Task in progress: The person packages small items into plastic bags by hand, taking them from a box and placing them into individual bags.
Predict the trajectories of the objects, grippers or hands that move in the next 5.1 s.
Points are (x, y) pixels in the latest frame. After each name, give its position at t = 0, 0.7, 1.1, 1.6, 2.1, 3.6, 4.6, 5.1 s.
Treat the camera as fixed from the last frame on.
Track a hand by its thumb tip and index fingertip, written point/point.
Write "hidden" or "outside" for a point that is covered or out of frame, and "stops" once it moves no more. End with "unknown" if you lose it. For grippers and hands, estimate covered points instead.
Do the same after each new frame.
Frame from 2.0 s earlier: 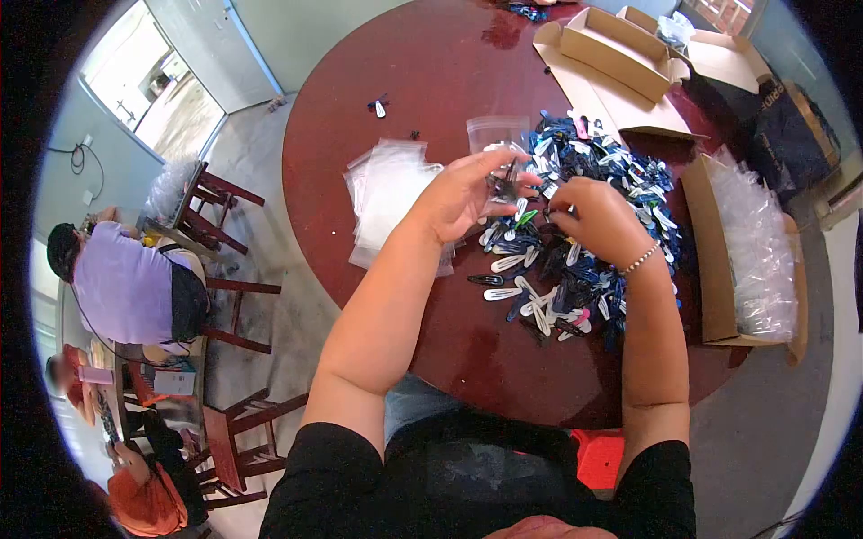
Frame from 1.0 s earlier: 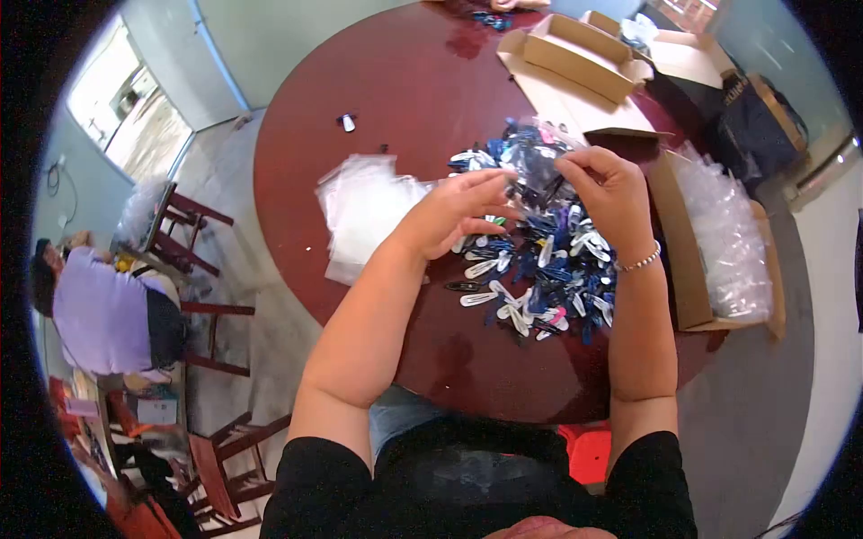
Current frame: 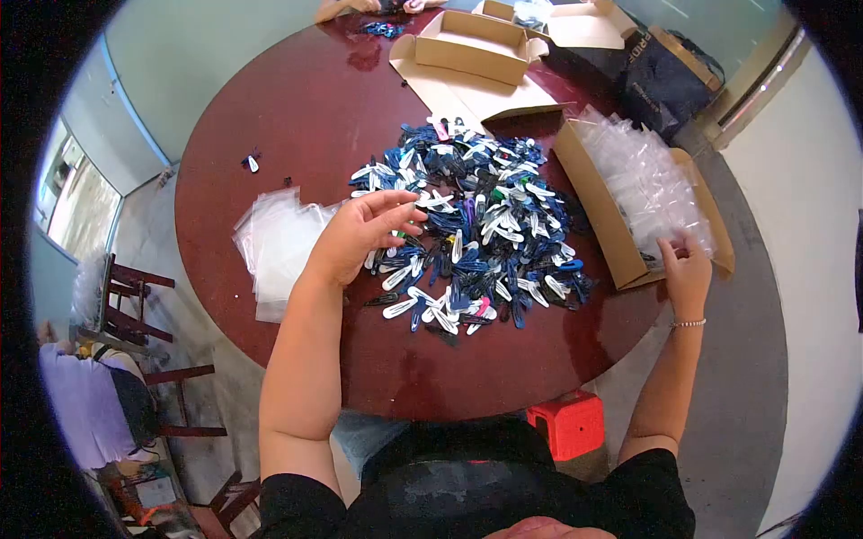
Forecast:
clear plastic zip bag: hidden (329, 240) (333, 240) (365, 226) (368, 214) (381, 230) (387, 226) (382, 232)
left hand: (407, 206)/(415, 198) (252, 169)/(262, 169) (281, 162)/(293, 167) (366, 191)/(364, 190) (333, 178)/(339, 182) (386, 214)/(375, 219) (393, 229)/(385, 230) (392, 218)/(385, 220)
right hand: (661, 244)/(669, 240) (367, 248)/(365, 218) (356, 234)/(363, 216) (397, 187)/(404, 194) (399, 204)/(410, 196) (414, 187)/(415, 178) (418, 181)/(425, 149) (408, 183)/(407, 172)

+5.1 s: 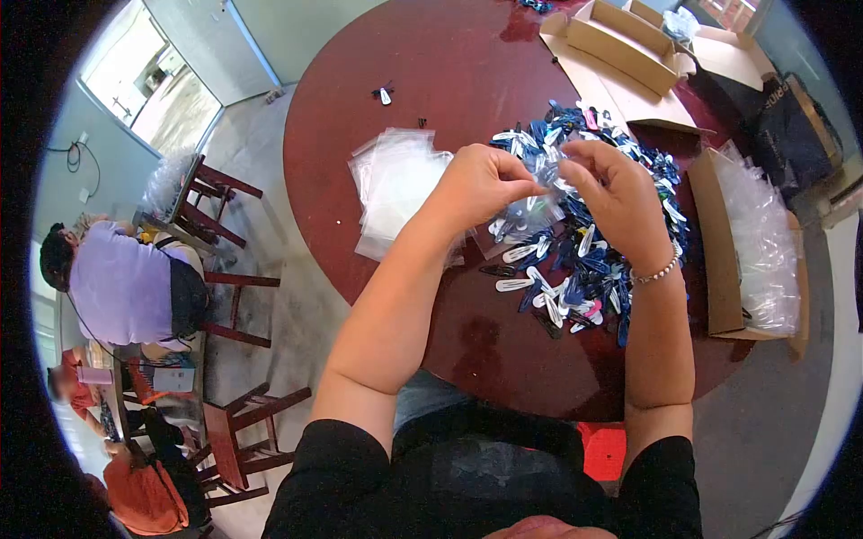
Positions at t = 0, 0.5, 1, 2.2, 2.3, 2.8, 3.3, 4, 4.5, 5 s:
clear plastic zip bag: (531, 205) (555, 192) (563, 185) (563, 179) (563, 183) (546, 161) (563, 194) (546, 150) (547, 154) (536, 156)
black hair clip: hidden hidden hidden (566, 229) (564, 228) (578, 208) (590, 192) hidden hidden hidden
dark hair clip: hidden hidden hidden hidden hidden hidden hidden (563, 222) (555, 201) (582, 187)
left hand: (539, 193)/(530, 192) (540, 204)/(553, 192) (548, 217)/(561, 184) (552, 235)/(559, 220) (550, 237)/(557, 223) (552, 211)/(547, 197) (562, 228)/(559, 201) (550, 192)/(545, 180) (551, 193)/(542, 181) (549, 190)/(537, 175)
right hand: (572, 164)/(571, 152) (547, 202)/(538, 185) (548, 208)/(540, 197) (575, 246)/(569, 217) (572, 247)/(564, 219) (589, 216)/(588, 205) (590, 204)/(595, 187) (576, 231)/(575, 219) (568, 215)/(565, 204) (577, 195)/(579, 183)

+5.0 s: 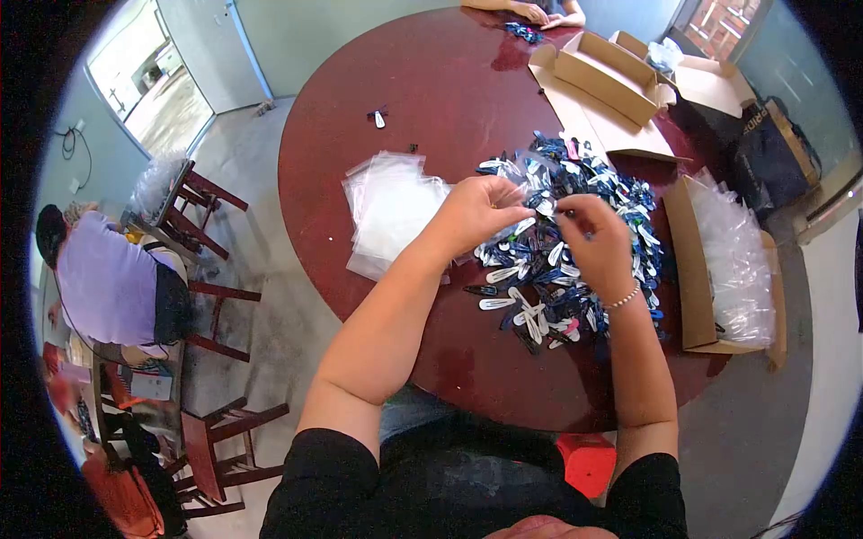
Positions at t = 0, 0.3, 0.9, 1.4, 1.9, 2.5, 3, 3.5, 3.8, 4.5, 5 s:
clear plastic zip bag: (520, 183) (535, 208) (505, 171) (511, 178) (514, 177) (543, 218) (542, 200) (536, 198) (538, 197) (705, 226) (726, 292)
dark hair clip: (562, 213) (556, 197) hidden hidden hidden hidden hidden hidden hidden hidden hidden
gray hair clip: hidden hidden (558, 253) (564, 250) (568, 249) (576, 208) (537, 226) (537, 227) hidden hidden hidden
left hand: (531, 215)/(520, 202) (543, 242)/(542, 221) (522, 194)/(519, 190) (526, 201)/(524, 199) (528, 202)/(526, 201) (544, 253)/(548, 239) (536, 197)/(553, 216) (538, 207)/(553, 215) (543, 227)/(553, 222) (547, 233)/(551, 230) (550, 237)/(552, 233)
right hand: (557, 220)/(559, 209) (558, 203)/(562, 182) (570, 245)/(562, 239) (575, 249)/(573, 246) (574, 252)/(577, 246) (583, 214)/(586, 201) (598, 194)/(598, 180) (566, 210)/(570, 178) (564, 212)/(578, 167) (721, 220)/(720, 222) (724, 280)/(732, 283)

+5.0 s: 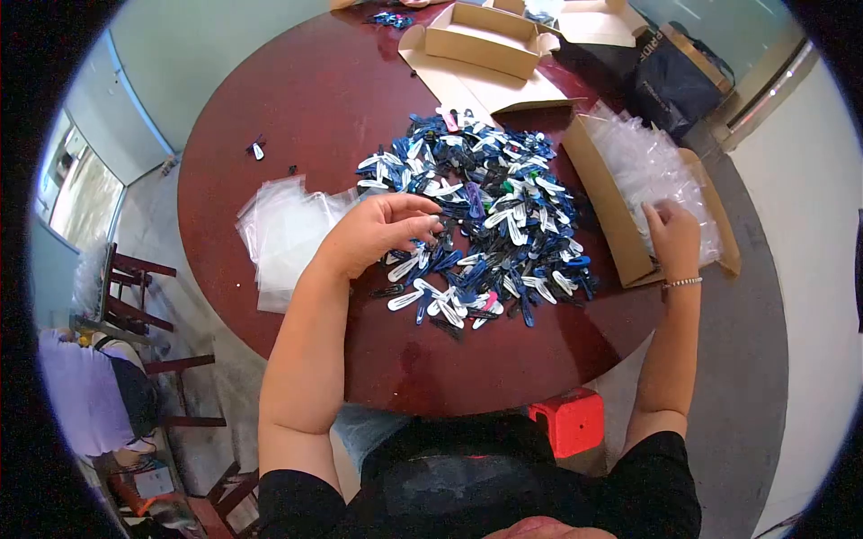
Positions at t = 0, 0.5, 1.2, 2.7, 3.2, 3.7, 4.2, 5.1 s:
clear plastic zip bag: hidden (358, 224) (399, 206) (430, 193) (427, 205) (402, 201) (363, 161) (367, 162)
left hand: (431, 219)/(437, 214) (291, 151)/(303, 155) (411, 220)/(398, 190) (412, 226)/(418, 185) (428, 258)/(444, 216) (421, 241)/(430, 215) (387, 190)/(381, 174) (392, 194)/(386, 177)
right hand: (647, 207)/(657, 207) (452, 232)/(443, 216) (424, 194)/(421, 186) (436, 207)/(427, 197) (417, 237)/(405, 228) (432, 210)/(427, 195) (487, 229)/(479, 197) (463, 240)/(454, 215)

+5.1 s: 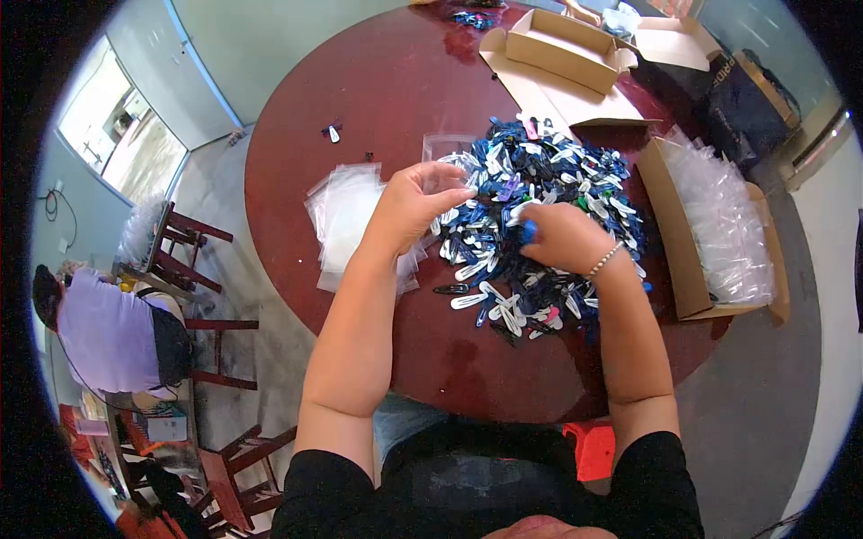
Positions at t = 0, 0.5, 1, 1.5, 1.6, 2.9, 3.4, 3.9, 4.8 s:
clear plastic zip bag: (448, 159) (450, 159) (457, 166) (464, 170) (465, 170) (477, 171) (482, 177) (481, 177) (510, 204)
bright blue hair clip: (529, 232) (504, 218) (496, 210) (499, 206) (501, 210) (504, 211) (506, 210) (507, 209) (518, 229)
left hand: (470, 194)/(465, 177) (471, 195)/(465, 179) (477, 201)/(473, 184) (481, 209)/(476, 190) (481, 210)/(478, 191) (493, 211)/(490, 197) (495, 217)/(493, 202) (495, 220)/(493, 202) (507, 242)/(511, 219)
right hand: (533, 249)/(527, 223) (539, 230)/(535, 217) (505, 242)/(498, 228) (518, 217)/(514, 207) (522, 211)/(519, 203) (529, 282)/(523, 272) (513, 276)/(506, 266) (528, 279)/(523, 273) (537, 241)/(533, 233)

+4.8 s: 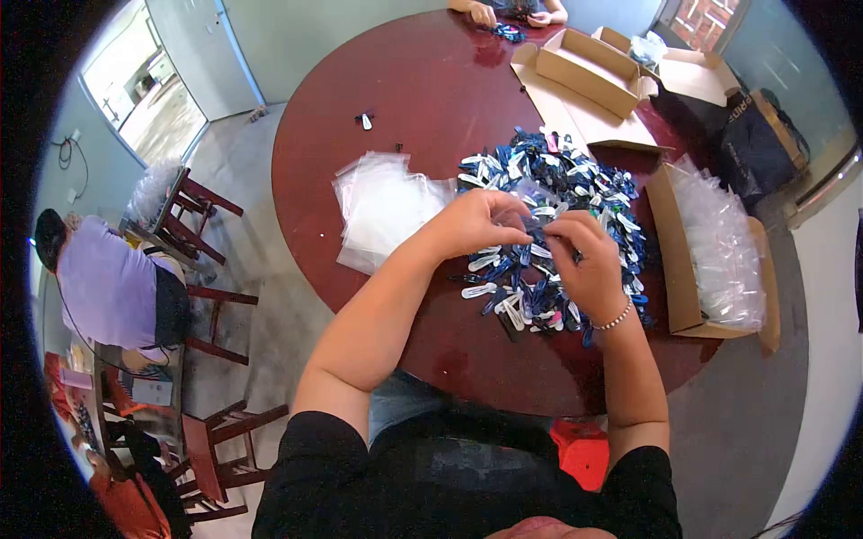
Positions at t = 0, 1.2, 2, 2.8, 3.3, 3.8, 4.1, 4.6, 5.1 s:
clear plastic zip bag: (529, 206) (495, 169) (493, 167) (491, 162) (480, 158) (485, 157) (492, 162) stops
left hand: (523, 240)/(528, 220) (513, 206)/(512, 195) (509, 200)/(509, 191) (505, 195)/(503, 186) stops
right hand: (550, 240)/(548, 232) (554, 239)/(550, 216) (551, 244)/(553, 218) (556, 204)/(556, 182) (517, 173)/(526, 162) (542, 242)/(545, 231) (550, 295)/(546, 269) (554, 236)/(558, 226) (544, 227)/(536, 203)

